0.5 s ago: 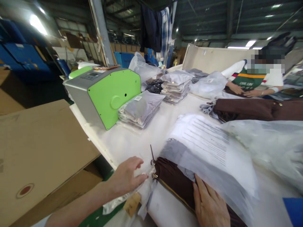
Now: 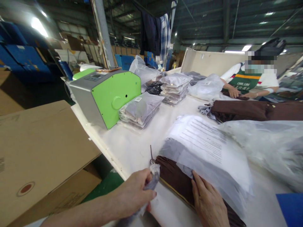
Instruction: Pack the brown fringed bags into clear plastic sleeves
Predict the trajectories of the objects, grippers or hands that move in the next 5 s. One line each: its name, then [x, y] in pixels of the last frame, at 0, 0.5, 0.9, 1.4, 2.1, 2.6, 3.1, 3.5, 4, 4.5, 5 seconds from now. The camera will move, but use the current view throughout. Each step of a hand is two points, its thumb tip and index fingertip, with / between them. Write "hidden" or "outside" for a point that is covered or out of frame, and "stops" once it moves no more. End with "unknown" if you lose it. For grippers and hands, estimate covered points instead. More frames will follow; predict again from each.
clear plastic sleeve with printed text: [206, 159] [206, 159] [206, 159] [206, 159] [206, 159] [206, 159] [206, 159] [206, 159] [206, 159] [206, 159] [201, 154]
left hand: [150, 195]/[153, 191] [142, 190]/[146, 185] [137, 181]/[140, 184] [167, 192]/[169, 188] [171, 193]/[170, 191] [170, 177]/[168, 178] [150, 187]/[153, 181] [129, 173]/[145, 166] [162, 194]/[164, 195] [172, 192]/[178, 183] [163, 159]/[164, 151]
right hand: [195, 188]/[191, 178] [174, 192]/[193, 173] [178, 190]/[193, 174] [179, 191]/[186, 175] [185, 188]/[185, 195] [183, 196]/[182, 185] [189, 177]/[188, 174] [186, 171]/[188, 167] [186, 170]/[187, 167] [177, 193]/[182, 173] [185, 194]/[179, 177]

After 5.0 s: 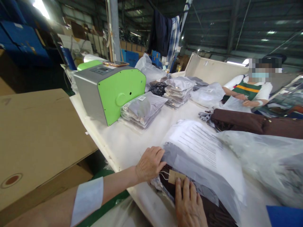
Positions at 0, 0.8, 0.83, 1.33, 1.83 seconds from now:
brown fringed bag: [196, 184] [198, 174] [198, 174] [191, 158] [184, 153]
clear plastic sleeve with printed text: [201, 161] [202, 160] [202, 160] [189, 151] [183, 149]
left hand: [164, 162]/[165, 154] [158, 158]/[161, 157] [158, 158]/[161, 157] [160, 166]/[161, 165] [156, 153]/[152, 150]
right hand: [183, 199]/[177, 181] [195, 186]/[188, 170] [195, 185]/[188, 169] [185, 164]/[181, 153] [177, 157]/[176, 146]

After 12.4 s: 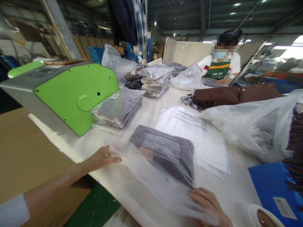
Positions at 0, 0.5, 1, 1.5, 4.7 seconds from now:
brown fringed bag: [162, 161] [163, 168] [162, 166] stops
left hand: [120, 157]/[114, 163] [122, 154]/[118, 161] [125, 149]/[125, 145] [153, 163]/[151, 161] [174, 168]/[180, 165]

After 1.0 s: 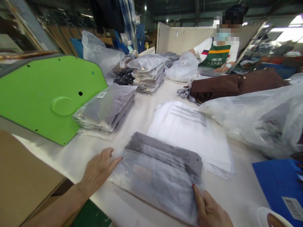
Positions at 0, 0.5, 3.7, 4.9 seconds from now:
left hand: [117, 156]/[116, 151] [148, 171]/[146, 168] [173, 175]/[180, 170] [141, 159]/[146, 140]
right hand: [197, 195]/[192, 192] [194, 187]/[195, 202] [206, 194]/[211, 205] unknown

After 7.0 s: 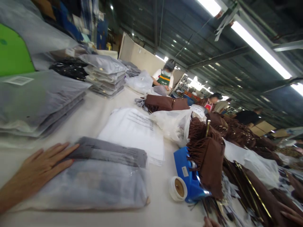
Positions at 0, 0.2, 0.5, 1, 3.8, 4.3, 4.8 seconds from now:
brown fringed bag: [97, 173] [111, 175] [102, 170] [88, 170] hidden hidden hidden
clear plastic sleeve with printed text: [95, 177] [109, 178] [100, 173] [85, 173] hidden hidden hidden
brown fringed bag: [208, 163] [208, 163] [208, 163] [208, 163] [208, 163] [216, 164] [263, 175]
left hand: [65, 160]/[77, 160] [72, 160]/[79, 147] [68, 158]/[77, 146] [67, 156]/[76, 146] unknown

